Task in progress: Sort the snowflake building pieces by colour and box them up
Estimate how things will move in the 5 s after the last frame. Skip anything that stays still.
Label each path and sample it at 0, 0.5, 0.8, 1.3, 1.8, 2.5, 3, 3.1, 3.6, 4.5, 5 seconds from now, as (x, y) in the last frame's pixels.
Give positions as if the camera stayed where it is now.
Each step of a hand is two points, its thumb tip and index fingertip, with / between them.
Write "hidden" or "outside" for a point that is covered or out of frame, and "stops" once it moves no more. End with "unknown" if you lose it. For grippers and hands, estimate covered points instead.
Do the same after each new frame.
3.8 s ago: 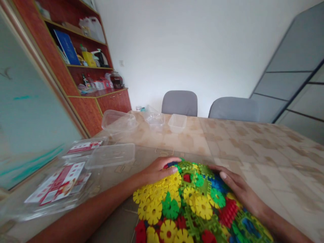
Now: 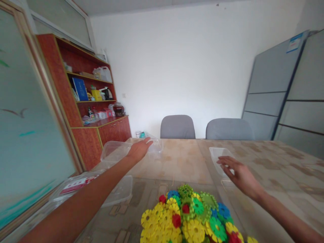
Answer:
clear plastic box: (153, 144) (153, 141) (184, 154) (194, 167) stops
clear plastic box: (155, 150) (155, 150) (155, 150) (155, 150) (158, 148) (182, 146) (187, 145) (187, 145) (193, 151) stops
clear plastic box: (114, 150) (114, 150) (114, 150) (114, 150) (114, 150) (114, 150) (114, 150) (114, 150) (114, 150) (116, 147) (156, 147)
left hand: (146, 149)/(153, 144) (147, 140)/(147, 140) (171, 163)/(173, 163) (164, 162)/(170, 156) (160, 155)/(158, 151) (175, 149)/(175, 145) (189, 149)/(188, 146) (190, 150)/(189, 147) (185, 153)/(185, 150) (104, 149)/(101, 147) (148, 146)/(146, 144)
right hand: (223, 165)/(217, 164) (211, 166)/(205, 165) (211, 170)/(205, 158) (207, 176)/(203, 178) (221, 166)/(219, 164) (231, 162)/(232, 169) (225, 162)/(227, 169) (226, 162)/(228, 169) (221, 165)/(219, 169) (209, 174)/(206, 170) (213, 170)/(209, 169)

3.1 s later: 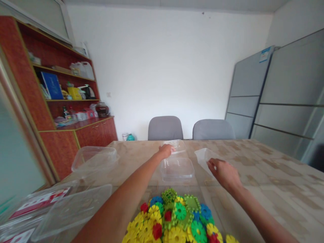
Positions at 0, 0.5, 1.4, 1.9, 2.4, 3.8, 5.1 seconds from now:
clear plastic box: (174, 146) (178, 153) stops
clear plastic box: (94, 157) (94, 157) (94, 152) (141, 150) hidden (153, 151) (154, 151)
clear plastic box: (99, 165) (99, 165) (99, 165) (99, 165) (99, 165) (150, 169) (152, 168)
left hand: (177, 151)/(176, 148) (171, 155)/(172, 152) (79, 155)/(75, 154) (132, 150)/(130, 148) unknown
right hand: (209, 162)/(211, 169) (205, 166)/(204, 169) (194, 176)/(191, 171) (197, 171)/(194, 170) (199, 171)/(196, 171) (208, 171)/(202, 167) (193, 176)/(191, 179)

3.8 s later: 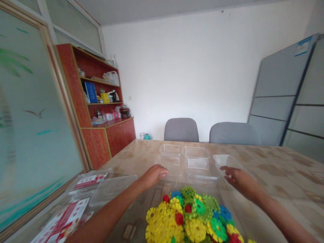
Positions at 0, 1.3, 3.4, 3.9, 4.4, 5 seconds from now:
pile of colourful snowflake building pieces: (190, 218) (190, 218) (190, 218) (190, 218) (190, 218) outside
clear lid with red label: (91, 180) (91, 180) (112, 173) (115, 170) stops
plain clear plastic lid: (114, 190) (114, 190) (114, 190) (109, 186) (105, 184) (103, 186)
left hand: (166, 176)/(167, 180) (175, 157)/(175, 153) (111, 173)/(113, 169) unknown
right hand: (226, 175)/(220, 170) (211, 178)/(208, 181) (237, 187)/(231, 178) (237, 186)/(231, 180) (243, 183)/(236, 177) (241, 228)/(233, 214)

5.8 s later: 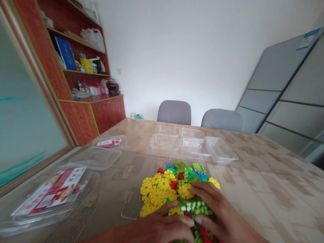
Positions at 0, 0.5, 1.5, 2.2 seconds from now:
pile of colourful snowflake building pieces: (180, 194) (184, 203) (183, 206) (184, 214)
left hand: outside (162, 183)/(167, 171) (164, 182)/(169, 170) (163, 185)/(168, 183)
right hand: (197, 219)/(188, 191) (211, 176)/(206, 169) (206, 175)/(199, 172) (201, 189)/(194, 185)

